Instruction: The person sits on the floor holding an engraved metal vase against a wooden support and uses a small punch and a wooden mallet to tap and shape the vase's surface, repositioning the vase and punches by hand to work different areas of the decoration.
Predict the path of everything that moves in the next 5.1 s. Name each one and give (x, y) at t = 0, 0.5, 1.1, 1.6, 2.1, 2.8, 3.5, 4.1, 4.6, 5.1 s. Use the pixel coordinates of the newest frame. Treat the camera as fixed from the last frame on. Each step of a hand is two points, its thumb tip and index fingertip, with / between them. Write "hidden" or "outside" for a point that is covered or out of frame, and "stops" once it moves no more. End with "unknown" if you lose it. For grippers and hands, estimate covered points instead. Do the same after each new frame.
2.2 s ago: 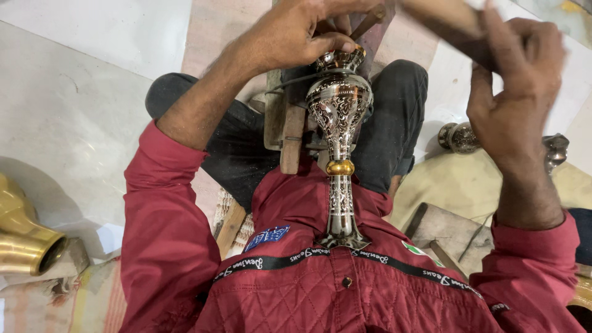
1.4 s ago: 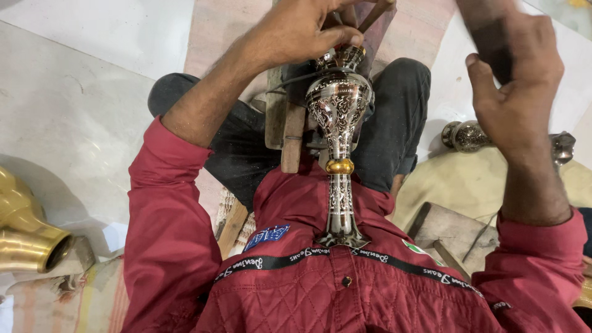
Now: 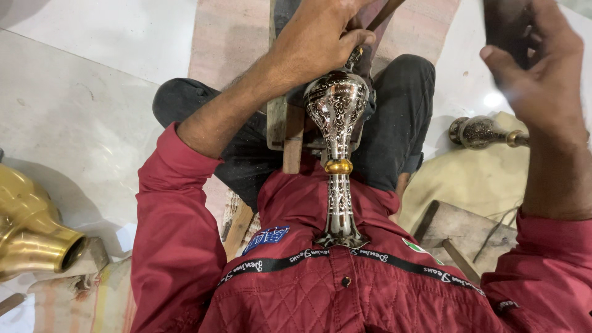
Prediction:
flat wooden mallet: (507, 26) (509, 26) (505, 31) (507, 32) (491, 30) (509, 15) (515, 20) (516, 16) (487, 17) outside
small metal punch: (383, 16) (385, 14) (388, 14) (387, 16) (375, 14) (375, 13) (379, 14) (380, 14) (367, 11) (348, 11)
left hand: (370, 35)/(373, 7) (369, 35)/(362, 17) (370, 37)/(366, 21) (370, 37)/(361, 30) (361, 36)/(353, 28) (361, 35)/(357, 15) (365, 37)/(363, 17) (363, 38)/(359, 22) (358, 33)/(351, 20) (347, 34)/outside
right hand: (488, 55)/(509, 16) (492, 53)/(507, 24) (486, 53)/(508, 13) (489, 56)/(501, 30) (488, 60)/(505, 18) (497, 38)/(510, 7) (510, 47)/(510, 23) (502, 40)/(511, 11) (500, 55)/(509, 7) (519, 20)/outside

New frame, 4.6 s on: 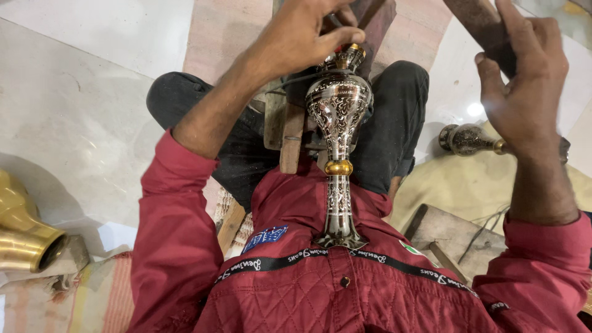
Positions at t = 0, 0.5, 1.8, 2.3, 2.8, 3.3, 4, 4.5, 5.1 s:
flat wooden mallet: (483, 28) (507, 5) outside (516, 9) (483, 8) outside hidden hidden outside
small metal punch: (369, 16) (351, 15) (356, 16) (358, 17) (346, 17) (330, 20) stops
left hand: (359, 36)/(352, 24) (349, 37)/outside (353, 39)/outside (351, 37)/outside (342, 37)/(346, 6) (335, 36)/outside (334, 34)/outside (334, 38)/outside (335, 38)/outside
right hand: (494, 65)/(504, 20) (512, 33)/(514, 14) (509, 16)/(492, 3) (499, 24)/(493, 5) (493, 27)/(491, 8) (481, 1)/outside (477, 6)/(489, 7) (490, 14)/(500, 17) (488, 10)/(490, 16)

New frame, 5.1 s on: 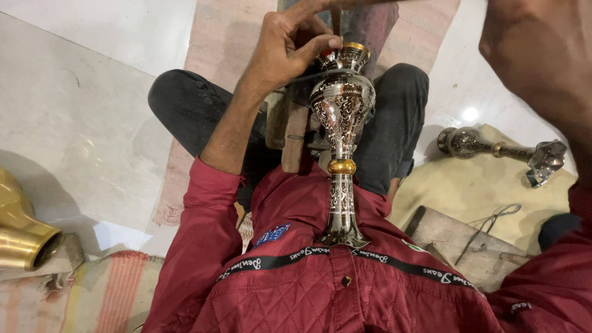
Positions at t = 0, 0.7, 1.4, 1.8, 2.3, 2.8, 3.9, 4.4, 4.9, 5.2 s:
flat wooden mallet: (379, 2) (409, 46) (434, 82) (363, 139) (366, 118) (360, 127) (423, 97) (446, 107) (446, 101) (445, 94)
small metal punch: (336, 20) (335, 22) (285, 18) (298, 154) (356, 238) (321, 224) (401, 60) (401, 63) (402, 55) (397, 53)
left hand: (340, 39)/outside (341, 40)/(349, 4) (297, 33)/outside (317, 163)/(306, 138) (366, 234)/(370, 223) (332, 217)/(328, 204) (380, 58)/(417, 40) (378, 68)/(414, 50) (377, 65)/(420, 37) (370, 53)/(412, 34)
right hand: (493, 15)/(495, 21) (494, 8)/(489, 4) (390, 130)/(397, 121) (349, 189)/(329, 149) (337, 169)/(324, 150) (332, 175)/(329, 143) (404, 132)/(430, 106) (407, 135)/(438, 111) (412, 131)/(446, 104) (413, 132)/(445, 102)

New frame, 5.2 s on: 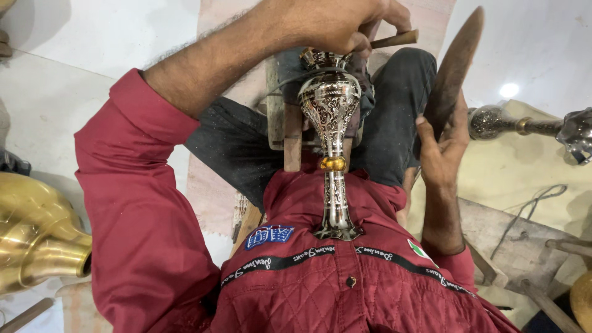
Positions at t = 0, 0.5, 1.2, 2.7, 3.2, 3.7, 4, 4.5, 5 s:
flat wooden mallet: (453, 76) (454, 78) (467, 57) (477, 37) (457, 34) (450, 31) (418, 28) (458, 47) (459, 43)
small metal punch: (392, 41) (393, 37) (385, 30) (369, 26) (355, 26) (349, 30) (346, 31) (370, 22) (376, 26)
left hand: (364, 44)/(405, 18) (360, 40)/(403, 16) (362, 45)/(396, 12) (352, 47)/(379, 8) (342, 45)/(360, 2) (335, 48)/(354, 12) (329, 46)/(348, 12) (358, 43)/(357, 20) (363, 43)/(385, 7)
right hand: (422, 120)/(454, 85) (429, 110)/(464, 74) (441, 105)/(477, 64) (460, 72)/(483, 24) (469, 74)/(478, 22) (460, 57)/(460, 14) (471, 69)/(445, 25) (456, 85)/(476, 46) (455, 70)/(469, 34)

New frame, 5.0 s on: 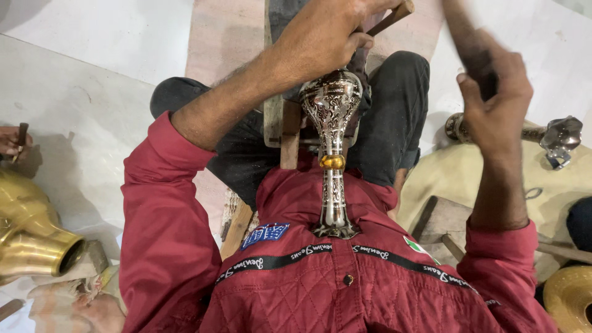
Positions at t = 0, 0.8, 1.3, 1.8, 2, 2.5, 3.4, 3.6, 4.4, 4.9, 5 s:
flat wooden mallet: (469, 44) (488, 36) (454, 40) (487, 42) (458, 42) (497, 37) (468, 32) (481, 39) (466, 28) (470, 5) (505, 16)
small metal punch: (388, 21) (392, 18) (392, 19) (394, 20) (393, 18) (382, 17) (386, 16) (387, 16) (368, 12) stops
left hand: (372, 39)/(399, 2) (371, 35)/(402, 3) (372, 38)/outside (370, 40)/(405, 2) (369, 37)/outside (363, 37)/outside (359, 34)/outside (362, 30)/outside (357, 35)/outside stops
right hand: (463, 72)/(481, 35) (462, 71)/(493, 31) (465, 72)/(483, 35) (463, 75)/(491, 35) (468, 80)/(482, 37) (474, 57)/(507, 6) (476, 62)/(480, 26) (470, 59)/(485, 24) (472, 62)/(488, 16) (501, 42)/(498, 4) (494, 45)/(503, 1)

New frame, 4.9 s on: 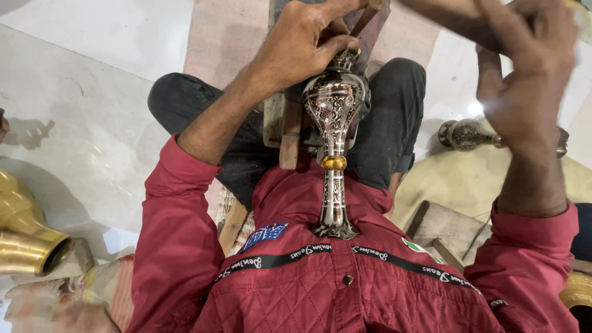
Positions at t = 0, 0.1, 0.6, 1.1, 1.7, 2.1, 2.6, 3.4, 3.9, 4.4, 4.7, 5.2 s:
flat wooden mallet: (462, 19) (495, 31) (459, 23) (495, 34) (462, 24) (459, 16) (487, 8) (475, 6) (460, 3) (438, 1) outside outside
small metal punch: (364, 19) (367, 18) (370, 19) (372, 19) (372, 19) (347, 17) (348, 16) (351, 15) (350, 15) (329, 19) stops
left hand: (353, 39)/outside (351, 41)/outside (354, 42)/outside (356, 41)/outside (356, 40)/outside (344, 39)/outside (344, 42)/outside (346, 41)/outside (345, 40)/outside (334, 38)/outside stops
right hand: (490, 55)/(489, 19) (485, 57)/(494, 16) (487, 51)/(483, 10) (481, 60)/(495, 13) (495, 62)/(491, 17) (492, 61)/(492, 15) (482, 23)/outside (486, 34)/outside (505, 41)/(474, 12) (508, 36)/(470, 9) (502, 26)/(457, 3) (496, 23)/(443, 6)

